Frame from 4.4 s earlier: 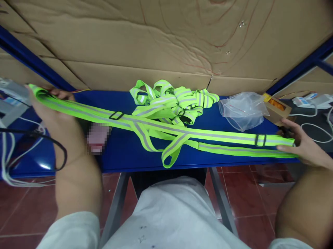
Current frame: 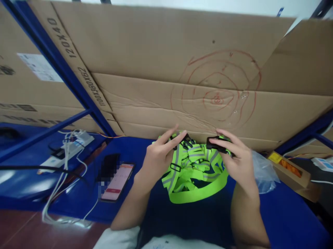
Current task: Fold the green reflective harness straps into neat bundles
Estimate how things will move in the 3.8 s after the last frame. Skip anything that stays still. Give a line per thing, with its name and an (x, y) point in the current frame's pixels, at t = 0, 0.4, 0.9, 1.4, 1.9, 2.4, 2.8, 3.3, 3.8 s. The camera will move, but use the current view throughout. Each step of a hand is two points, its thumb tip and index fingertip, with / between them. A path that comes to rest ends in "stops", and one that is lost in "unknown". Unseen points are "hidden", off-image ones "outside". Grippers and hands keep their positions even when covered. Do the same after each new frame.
green reflective harness with black buckle: (195, 173) (191, 167) (192, 170) (187, 170) (184, 184) (185, 187) (183, 163) (183, 152) (182, 154)
left hand: (169, 145)/(185, 132) (176, 143)/(188, 131) (196, 176)/(188, 126) (188, 154)/(192, 128) (187, 172)/(188, 154) (185, 167)/(189, 164) (188, 141)/(190, 127) (183, 131)/(186, 124) (189, 133)/(189, 131)
right hand: (221, 148)/(210, 140) (208, 148)/(195, 137) (210, 147)/(198, 133) (199, 153)/(203, 125) (200, 166)/(195, 160) (193, 173)/(190, 167) (194, 153)/(194, 151) (197, 151)/(187, 146) (190, 134)/(186, 137)

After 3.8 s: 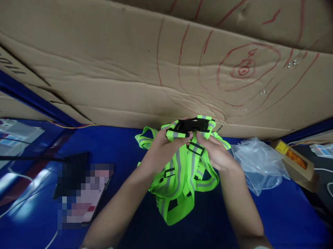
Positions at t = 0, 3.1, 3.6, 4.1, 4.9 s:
green reflective harness with black buckle: (183, 167) (185, 159) (187, 161) (198, 158) (191, 156)
left hand: (196, 134)/(194, 128) (197, 138)/(205, 147) (201, 143)/(212, 146) (208, 157)/(216, 153) (203, 148)/(208, 142)
right hand: (195, 132)/(187, 134) (211, 166)/(198, 149) (198, 146)/(199, 137) (211, 133)/(211, 121) (202, 143)/(200, 123)

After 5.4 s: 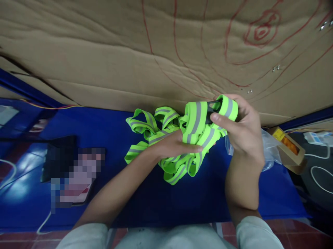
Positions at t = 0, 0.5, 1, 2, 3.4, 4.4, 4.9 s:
green reflective harness with black buckle: (198, 137) (229, 127) (214, 123) (186, 136) (183, 150) (183, 150) (183, 153)
left hand: (207, 151)/(212, 141) (200, 136)/(207, 128) (180, 124)/(186, 124) (173, 112)/(171, 110) (176, 133)/(184, 118) (175, 137)/(181, 125) (175, 139)/(179, 128)
right hand: (209, 117)/(217, 100) (284, 97)/(262, 88) (285, 89)/(265, 85) (207, 109)/(211, 118) (186, 136)/(181, 122) (186, 135)/(183, 128) (189, 139)/(187, 132)

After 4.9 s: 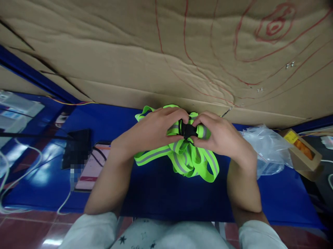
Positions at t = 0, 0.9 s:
green reflective harness with black buckle: (188, 149) (187, 136)
right hand: (195, 136)/(193, 129) (269, 85)/(249, 87)

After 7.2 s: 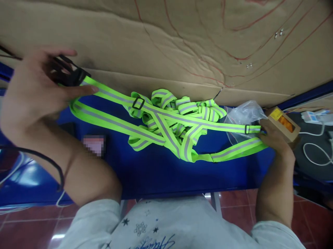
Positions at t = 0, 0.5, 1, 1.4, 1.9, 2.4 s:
green reflective harness with black buckle: (174, 131) (180, 137) (198, 154) (193, 145) (200, 129) (190, 146)

